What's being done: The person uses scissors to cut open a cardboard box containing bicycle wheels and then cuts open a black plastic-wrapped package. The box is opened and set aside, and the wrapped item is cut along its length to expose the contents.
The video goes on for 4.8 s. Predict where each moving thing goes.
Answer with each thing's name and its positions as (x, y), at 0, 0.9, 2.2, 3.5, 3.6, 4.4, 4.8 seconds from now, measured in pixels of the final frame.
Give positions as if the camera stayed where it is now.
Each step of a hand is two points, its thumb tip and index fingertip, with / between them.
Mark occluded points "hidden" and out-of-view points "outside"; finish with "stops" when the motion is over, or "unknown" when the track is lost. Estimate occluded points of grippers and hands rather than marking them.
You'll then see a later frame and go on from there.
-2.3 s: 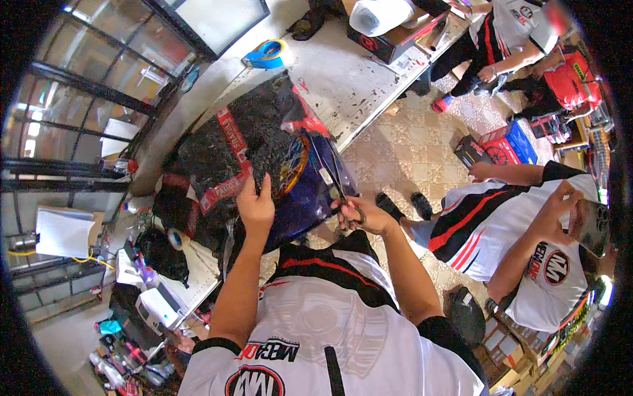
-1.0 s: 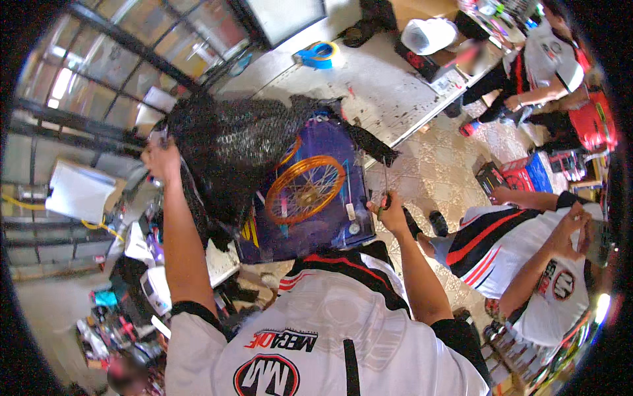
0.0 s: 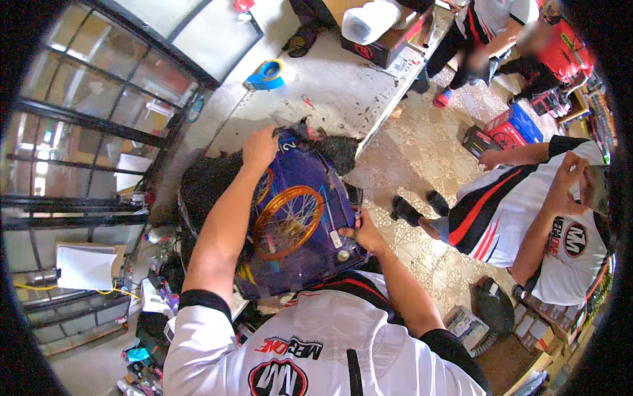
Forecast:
metal scissors: (358, 216) (278, 155) (294, 59) hidden hidden (220, 60) (177, 102)
blue cardboard wheel box: (295, 216) (212, 176) (230, 138) (298, 114) (294, 115) (199, 167) (199, 163)
black bubble wrap sheet with red tape: (210, 193) (222, 203) (255, 216) (254, 231) (260, 227) (111, 271) (122, 270)
left hand: (276, 134)/(269, 131) (175, 172)/(153, 163) (202, 255)/(180, 269) (230, 207)/(222, 207) (234, 196)/(228, 198) (123, 205)/(142, 210) (126, 217)/(133, 205)
right hand: (338, 231)/(352, 208) (290, 182)/(243, 125) (309, 100)/(272, 44) (407, 72)/(402, 20) (403, 73)/(396, 20) (212, 98)/(206, 52) (178, 138)/(186, 95)

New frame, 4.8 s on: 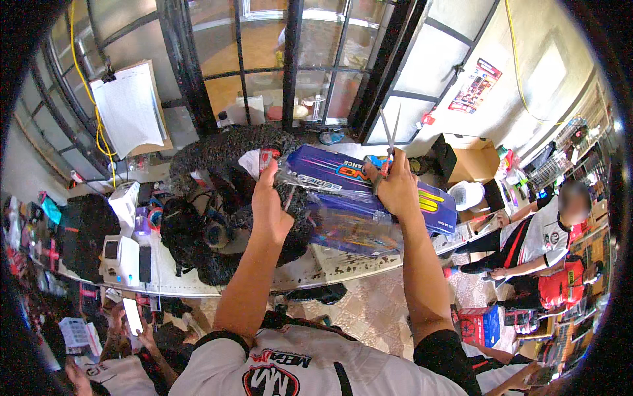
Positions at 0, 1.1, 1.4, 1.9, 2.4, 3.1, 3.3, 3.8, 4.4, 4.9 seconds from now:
metal scissors: (390, 150) (393, 143) (387, 140) (369, 131) (383, 129) (383, 127) (382, 125) (388, 149) (340, 216) (344, 220)
blue cardboard wheel box: (366, 198) (359, 203) (357, 203) (342, 204) (341, 205) (334, 202) (336, 201) (345, 202) (345, 202) (338, 196)
black bubble wrap sheet with red tape: (235, 188) (297, 228) (289, 227) (229, 236) (249, 251) (246, 259) (244, 253) (242, 247) (242, 247) (232, 248)
left hand: (273, 157)/(285, 156) (373, 213)/(358, 208) (354, 245)/(332, 249) (240, 257)/(229, 261) (253, 258)/(243, 244) (285, 252)/(279, 254) (284, 254)/(279, 256) (303, 246)/(297, 243) (305, 234)/(297, 242) (237, 241)/(232, 248)
right hand: (367, 168)/(393, 152) (375, 157)/(394, 148) (370, 157)/(388, 153) (357, 150)/(374, 143) (367, 145)/(385, 142) (367, 143)/(383, 140) (366, 143)/(381, 141) (398, 188)/(398, 158) (361, 234)/(362, 230) (349, 240)/(345, 225)

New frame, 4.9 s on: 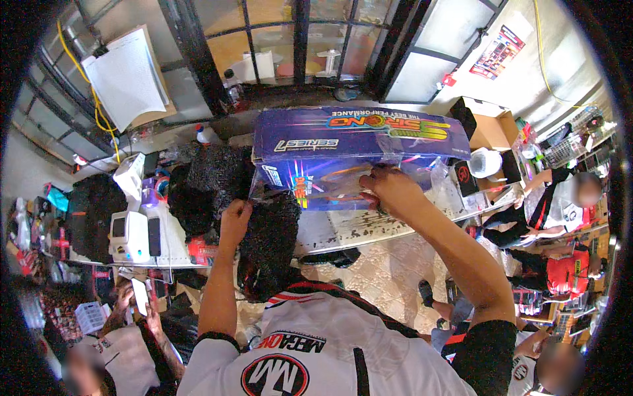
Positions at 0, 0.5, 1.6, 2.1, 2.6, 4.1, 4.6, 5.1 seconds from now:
metal scissors: (364, 180) (369, 106) (338, 101) (276, 138) (308, 118) (403, 127) (354, 131) (274, 101)
blue cardboard wheel box: (358, 154) (357, 163) (323, 169) (295, 171) (285, 183) (347, 207) (337, 183) (368, 152)
black bubble wrap sheet with red tape: (242, 213) (240, 217) (227, 213) (223, 216) (252, 216) (188, 233) (215, 216) (240, 239)
left hand: (248, 206)/(243, 212) (186, 181)/(191, 182) (255, 172)/(253, 167) (241, 159)/(240, 155) (304, 232)/(298, 219) (221, 207)/(228, 193) (196, 215)/(190, 215) (188, 179)/(191, 164)
right hand: (369, 202)/(365, 186) (349, 133)/(376, 96) (355, 130)/(337, 89) (299, 141)/(290, 122) (290, 162)/(307, 112) (368, 163)/(378, 124) (332, 148)/(335, 111) (278, 136)/(290, 110)

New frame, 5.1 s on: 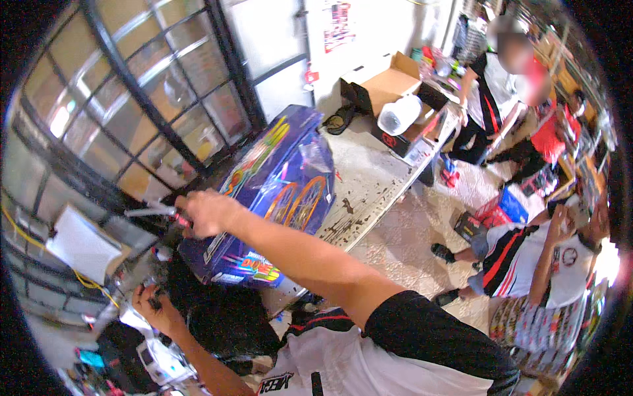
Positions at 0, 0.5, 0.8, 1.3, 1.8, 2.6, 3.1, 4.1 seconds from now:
metal scissors: (170, 212) (166, 215) (169, 211) (249, 142) (250, 137) (455, 195) (402, 234) (312, 286)
blue cardboard wheel box: (265, 198) (274, 197) (277, 195) (273, 226) (291, 231) (344, 240) (338, 246) (323, 196)
black bubble wrap sheet with red tape: (223, 317) (223, 317) (223, 317) (199, 315) (205, 317) (204, 299) stops
left hand: (156, 297)/(150, 286) (140, 287)/(137, 283) (132, 287)/(124, 283) (188, 325)/(184, 324) (214, 317)/(194, 314) (328, 290)/(318, 277) (336, 288)/(351, 279) (325, 232)/(307, 176)
right hand: (188, 235)/(187, 210) (188, 239)/(183, 213) (195, 236)/(188, 211) (247, 167)/(238, 145) (254, 168)/(250, 134) (429, 194)/(450, 184) (431, 263)/(431, 257) (311, 278)/(309, 276)

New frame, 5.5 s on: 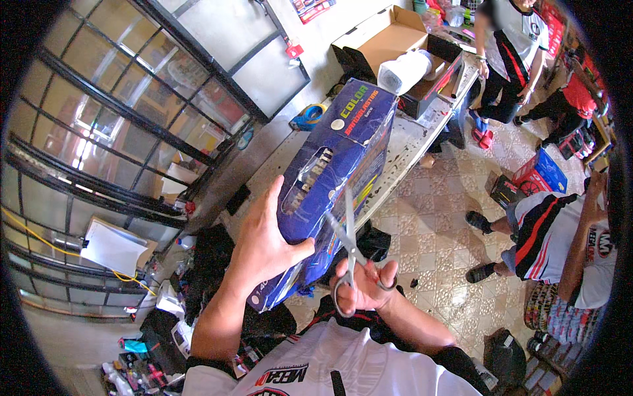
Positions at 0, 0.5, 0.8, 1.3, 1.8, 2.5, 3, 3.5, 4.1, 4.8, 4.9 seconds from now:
metal scissors: (352, 250) (354, 239) (354, 242) (386, 199) (391, 178) (384, 198) (398, 212) (402, 215) (404, 244) (332, 272) (325, 271)
blue cardboard wheel box: (321, 188) (327, 190) (328, 189) (329, 188) (339, 188) (338, 192) (349, 215) (340, 209) (335, 220) (321, 209) (316, 209)
left hand: (305, 240)/(277, 176) (308, 242)/(278, 178) (309, 242)/(279, 179) (306, 242)/(277, 179) (319, 251)/(289, 187) (323, 250)/(290, 186) (315, 250)/(322, 194) (271, 214)/(282, 198) (270, 206)/(277, 190) (240, 230)/(239, 221) (233, 234)/(230, 226)
right hand: (403, 261)/(335, 271) (400, 257)/(337, 258) (390, 266)/(338, 264) (432, 216)/(374, 219) (429, 199)/(376, 184) (396, 213)/(369, 199) (365, 228)/(381, 197) (372, 231)/(383, 201) (389, 253)/(369, 233) (352, 258)/(358, 250) (349, 260)/(354, 252)

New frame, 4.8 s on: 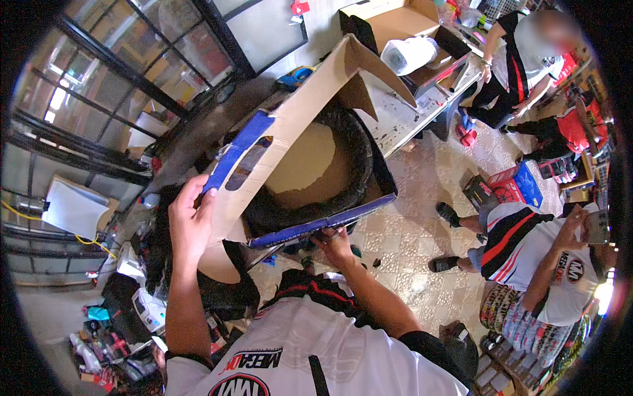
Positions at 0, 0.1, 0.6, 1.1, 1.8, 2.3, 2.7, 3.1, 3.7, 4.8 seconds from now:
metal scissors: (302, 241) (294, 239) (345, 245) (380, 246) (380, 223) (376, 227) (386, 211) (390, 207) (368, 153) hidden
blue cardboard wheel box: (302, 173) (295, 173) (288, 162) (296, 166) (287, 178) (284, 184) (284, 184) (268, 179) (273, 163) (243, 192)
ring-shaped black plastic-wrapped package: (309, 168) (309, 168) (309, 168) (309, 168) (309, 168) (309, 168) (309, 168) (309, 168) (309, 168) (205, 164)
left hand: (212, 189)/(211, 178) (203, 193)/(201, 183) (186, 180)/(183, 170) (197, 217)/(193, 211) (269, 265)/(269, 259) (275, 266)/(274, 258) (261, 234)/(257, 225) (202, 190)/(198, 185) (181, 175)/(179, 172) (239, 204)/(195, 198)
right hand: (325, 228)/(331, 221) (321, 230)/(326, 222) (337, 239)/(344, 232) (369, 242)/(380, 239) (370, 221)/(371, 218) (368, 224)/(367, 221) (387, 217)/(372, 212) (380, 215)/(388, 199) (365, 149)/(368, 144) (260, 151)/(270, 129)

